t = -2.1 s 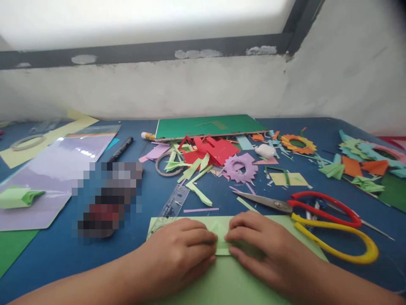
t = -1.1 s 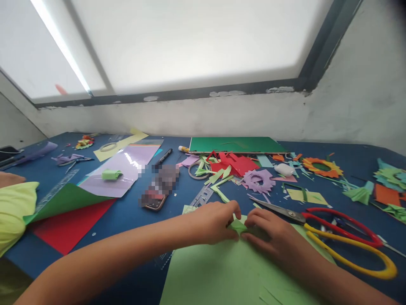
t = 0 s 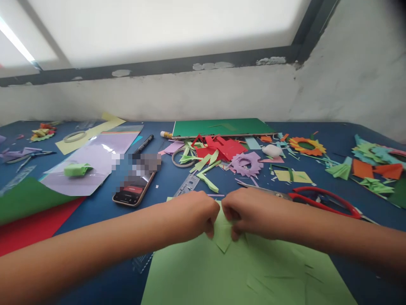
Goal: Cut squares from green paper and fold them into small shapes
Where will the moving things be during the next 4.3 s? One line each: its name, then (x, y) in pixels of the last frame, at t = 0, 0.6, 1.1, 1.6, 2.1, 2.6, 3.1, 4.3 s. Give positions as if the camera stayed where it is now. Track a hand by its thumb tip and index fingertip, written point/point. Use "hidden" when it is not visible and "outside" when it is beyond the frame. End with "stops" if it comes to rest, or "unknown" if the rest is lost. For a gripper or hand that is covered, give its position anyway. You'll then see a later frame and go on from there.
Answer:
small light green folded paper piece: (222, 232) (221, 234) (220, 238) (221, 241) (220, 238) (219, 243) (230, 248) (227, 225)
left hand: (204, 229)/(211, 235) (203, 225)/(211, 229) (200, 226)/(203, 234) (208, 249)/(210, 247) (208, 240)/(203, 248) (212, 246)/(215, 244) (243, 271)/(240, 246) (228, 233)/(234, 234)
right hand: (240, 230)/(234, 227) (238, 225)/(229, 229) (235, 225)/(232, 234) (240, 242)/(226, 239) (232, 238)/(232, 246) (235, 243)/(227, 245) (227, 260)/(243, 240) (230, 234)/(234, 247)

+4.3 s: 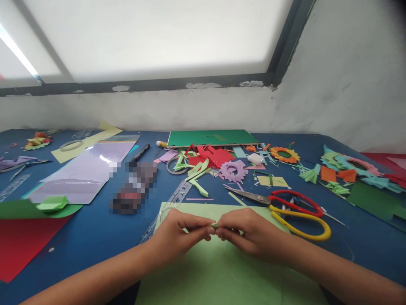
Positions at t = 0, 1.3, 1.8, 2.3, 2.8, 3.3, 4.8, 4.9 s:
small light green folded paper piece: (215, 226) (220, 184) stops
light green paper square: (255, 278) (260, 258) (251, 260) (214, 214) (215, 215) (212, 213) (217, 212) (216, 212)
left hand: (213, 230)/(219, 231) (238, 263)/(236, 262) (233, 260)/(228, 264) (202, 213)/(208, 212) (202, 217)/(210, 216) (203, 217)/(210, 220) (201, 216)/(205, 215) (210, 222)/(214, 209)
right hand: (215, 231)/(220, 244) (263, 257)/(243, 231) (254, 242)/(248, 237) (227, 211)/(221, 215) (230, 220)/(218, 221) (230, 217)/(219, 221) (240, 224)/(223, 213) (228, 233)/(212, 221)

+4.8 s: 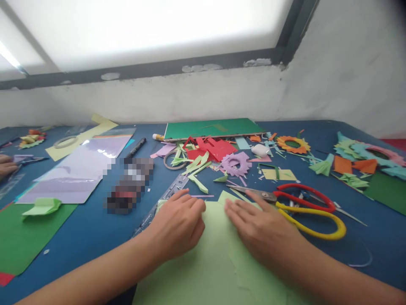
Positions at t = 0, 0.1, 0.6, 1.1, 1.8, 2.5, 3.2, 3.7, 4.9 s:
light green paper square: (217, 212) (216, 212) (227, 213) (221, 209) (225, 212) (230, 214) (228, 203) (223, 220) (222, 243)
left hand: (200, 217)/(205, 215) (210, 222)/(215, 208) (215, 210)/(221, 209) (214, 214)/(216, 215) (208, 203)/(209, 198) (213, 213)/(216, 219) (223, 221)/(221, 199) (221, 214)/(217, 224) (212, 233)/(210, 238)
right hand: (242, 224)/(224, 212) (230, 234)/(213, 220) (236, 224)/(240, 225) (226, 212)/(226, 218) (238, 204)/(236, 212) (249, 205)/(248, 216) (228, 209)/(236, 222) (231, 215)/(241, 231) (247, 239)/(229, 242)

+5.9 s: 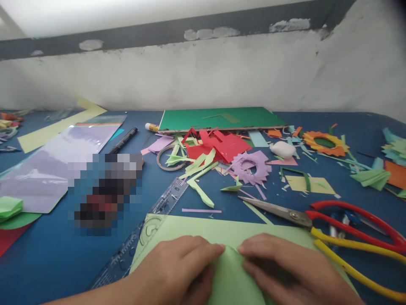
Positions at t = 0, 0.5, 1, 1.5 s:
light green paper square: (232, 278) (241, 290) (248, 300) (230, 280)
left hand: (209, 265)/(226, 252) (215, 254)/(220, 253) (225, 275)/(219, 278) (213, 250)/(200, 265)

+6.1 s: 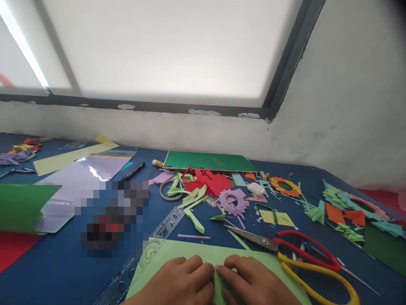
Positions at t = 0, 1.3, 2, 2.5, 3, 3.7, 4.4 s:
light green paper square: (218, 284) (220, 293) (217, 287) (216, 287) (218, 286) (216, 284) (215, 287)
left hand: (214, 290)/(202, 295) (217, 300)/outside (207, 291)/(212, 302) (206, 296)/(215, 302) (207, 304)/(218, 303) outside outside/(211, 300)
right hand: (232, 275)/(216, 269) (233, 302)/outside (226, 290)/(237, 304) (224, 290)/(234, 302) (225, 290)/(234, 302) outside outside/(223, 299)

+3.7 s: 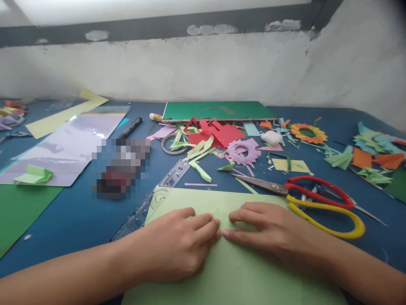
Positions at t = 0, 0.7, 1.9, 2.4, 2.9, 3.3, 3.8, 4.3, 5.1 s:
left hand: (209, 247)/(219, 237) (214, 236)/(216, 230) (216, 236)/(218, 231) (213, 255)/(224, 233) (208, 255)/(222, 242) (198, 254)/(206, 248) (213, 236)/(214, 232) (214, 220)/(217, 225) (213, 221)/(214, 222)
right hand: (241, 236)/(223, 236) (236, 239)/(227, 230) (229, 222)/(238, 234) (229, 223)/(238, 234) (241, 239)/(224, 238) (242, 235)/(237, 247) (237, 241)/(229, 238) (228, 222)/(229, 230) (226, 219)/(228, 226)

